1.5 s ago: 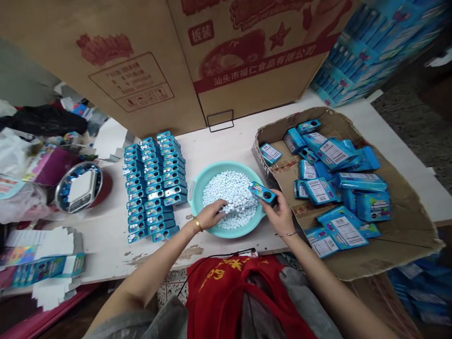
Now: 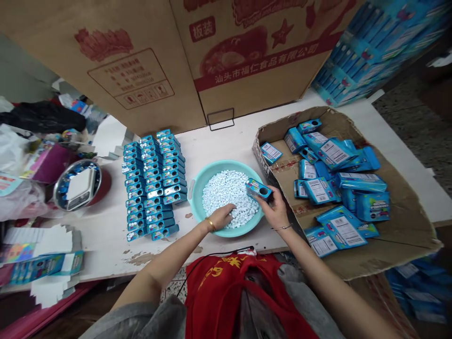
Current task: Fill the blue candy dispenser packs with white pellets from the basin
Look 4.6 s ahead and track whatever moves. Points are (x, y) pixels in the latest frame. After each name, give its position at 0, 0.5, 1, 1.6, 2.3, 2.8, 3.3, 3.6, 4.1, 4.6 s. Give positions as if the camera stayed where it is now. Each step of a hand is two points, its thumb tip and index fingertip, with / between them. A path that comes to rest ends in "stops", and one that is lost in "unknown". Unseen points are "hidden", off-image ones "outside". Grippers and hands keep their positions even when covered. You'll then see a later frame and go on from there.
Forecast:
metal scoop: (237, 210) (235, 199) (234, 185) (235, 207) (235, 196) (243, 196) (183, 209) (177, 210) (183, 196) (233, 190)
blue candy dispenser pack: (258, 190) (251, 196) (253, 194) (255, 186) (251, 200) (278, 207) (213, 221) (189, 221) (184, 208) (179, 207)
blue candy dispenser pack: (343, 229) (343, 229) (343, 229) (343, 229) (343, 229) (343, 229) (344, 221) (326, 200) (302, 196) (276, 226)
left hand: (231, 217)/(237, 210) (225, 206)/(230, 200) (222, 192)/(225, 190) (232, 217)/(237, 211) (226, 204)/(229, 200) (233, 210)/(238, 191) (186, 222)/(182, 211) (179, 220)/(175, 214) (184, 209)/(180, 200) (226, 197)/(231, 194)
right hand: (258, 199)/(264, 188) (254, 203)/(250, 192) (255, 203)/(251, 191) (255, 196)/(261, 186) (252, 206)/(246, 194) (243, 208)/(242, 197) (332, 215)/(348, 213) (323, 212)/(337, 203) (315, 200)/(310, 190) (282, 216)/(279, 213)

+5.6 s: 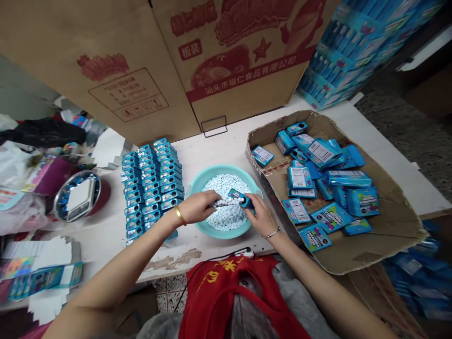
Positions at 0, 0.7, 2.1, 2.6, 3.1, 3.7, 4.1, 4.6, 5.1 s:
metal scoop: (225, 202) (211, 185) (226, 199) (226, 203) (225, 209) (227, 194) (221, 193) (230, 211) (225, 198)
blue candy dispenser pack: (241, 199) (250, 192) (232, 200) (246, 187) (247, 188) (234, 198) (244, 188) (245, 187) (234, 196)
left hand: (215, 209)/(221, 204) (207, 194)/(210, 192) (218, 209)/(223, 207) (221, 210)/(228, 206) (218, 217)/(223, 209) (220, 205)/(224, 203) (214, 198)/(218, 195) (226, 221)/(230, 213) (214, 207)/(221, 200)
right hand: (246, 207)/(242, 195) (250, 201)/(255, 191) (241, 208)/(234, 197) (247, 196)/(251, 186) (247, 196)/(250, 185) (240, 206)/(234, 195) (245, 196)/(248, 187) (246, 195)/(250, 185) (242, 204)/(237, 193)

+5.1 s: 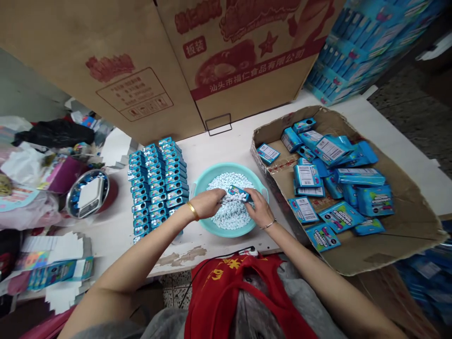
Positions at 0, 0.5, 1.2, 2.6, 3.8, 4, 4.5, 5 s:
metal scoop: (230, 196) (233, 190) (186, 226) (239, 210) (226, 184) (227, 184) (237, 208) (233, 197)
blue candy dispenser pack: (239, 194) (243, 196) (190, 235) (180, 217) stops
blue candy dispenser pack: (342, 217) (342, 217) (342, 221) (267, 202) (249, 198) (254, 193) (261, 189) (249, 194)
left hand: (219, 204)/(226, 197) (226, 197)/(228, 193) (187, 240)/(185, 232) (232, 220)/(239, 212) (214, 193)/(220, 190) (219, 193)/(223, 189) (231, 218)/(236, 211) (222, 204)/(229, 200)
right hand: (248, 202)/(242, 191) (245, 202)/(243, 192) (334, 210)/(363, 217) (270, 208)/(271, 198) (254, 206)/(254, 197) (256, 203)/(262, 194) (259, 199)/(269, 192) (256, 203)/(255, 193)

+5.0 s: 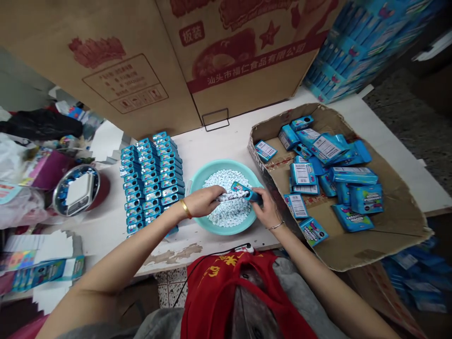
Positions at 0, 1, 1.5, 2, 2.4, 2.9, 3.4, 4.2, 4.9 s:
metal scoop: (230, 196) (231, 203) (227, 201) (233, 188) (225, 186) (228, 206) (231, 196) (242, 211) (178, 225)
blue candy dispenser pack: (246, 192) (253, 183) (251, 185) (242, 193) (247, 188) (252, 186) (244, 193) (243, 218) (177, 230)
blue candy dispenser pack: (313, 232) (313, 232) (313, 232) (313, 232) (313, 232) (313, 232) (313, 232) (313, 232) (299, 240)
left hand: (218, 203)/(226, 198) (224, 209)/(231, 205) (221, 210)/(224, 203) (222, 201)/(229, 198) (215, 192)/(221, 190) (225, 213)/(228, 208) (219, 203)/(225, 200) (231, 223)/(233, 211) (173, 238)/(173, 227)
right hand: (253, 201)/(252, 191) (253, 195)/(261, 186) (254, 195)/(259, 187) (249, 202)/(247, 193) (252, 197)/(254, 188) (253, 196)/(260, 188) (251, 203)/(250, 193) (264, 216)/(266, 200) unknown

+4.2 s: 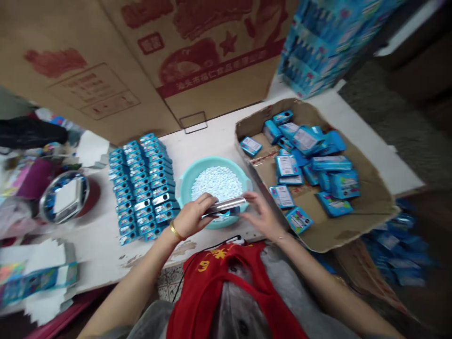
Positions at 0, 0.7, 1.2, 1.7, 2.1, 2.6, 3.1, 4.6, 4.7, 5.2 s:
metal scoop: (226, 204) (170, 224) (208, 191) (219, 200) (218, 199) (215, 194) (199, 175) (217, 187) (218, 183) (209, 184)
blue candy dispenser pack: (227, 211) (164, 231) (164, 220) stops
blue candy dispenser pack: (299, 220) (282, 228) (261, 237) (247, 206) (250, 199) (224, 193) (234, 187) (223, 190) (224, 190) (227, 186)
left hand: (216, 216)/(218, 205) (165, 237)/(165, 227) (200, 198)/(203, 195) (212, 208)/(219, 205) (213, 207)/(215, 200) (206, 201)/(210, 197) (192, 188)/(197, 183) (204, 200)/(213, 194) (208, 199)/(216, 192) (202, 190)/(207, 187)

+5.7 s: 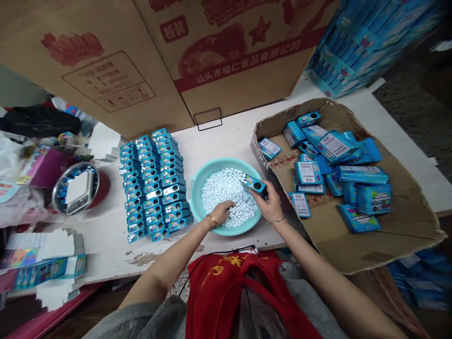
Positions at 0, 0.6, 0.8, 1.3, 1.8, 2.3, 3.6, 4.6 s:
metal scoop: (236, 205) (231, 190) (239, 186) (228, 184) (238, 205) (224, 189) (226, 204) (217, 147)
blue candy dispenser pack: (254, 185) (239, 190) (242, 192) (248, 184) (249, 183) (243, 186) (245, 185) (220, 153)
left hand: (227, 210)/(236, 207) (219, 192)/(225, 192) (231, 191)/(232, 191) (219, 190)/(224, 188) (230, 210)/(236, 209) (214, 190)/(223, 191) (224, 210)/(225, 206) (212, 156)/(212, 151)
right hand: (252, 192)/(258, 182) (248, 197)/(242, 186) (247, 198)/(241, 187) (248, 191)/(251, 181) (249, 190)/(253, 180) (247, 193)/(243, 182) (245, 191)/(247, 182) (259, 151)/(260, 144)

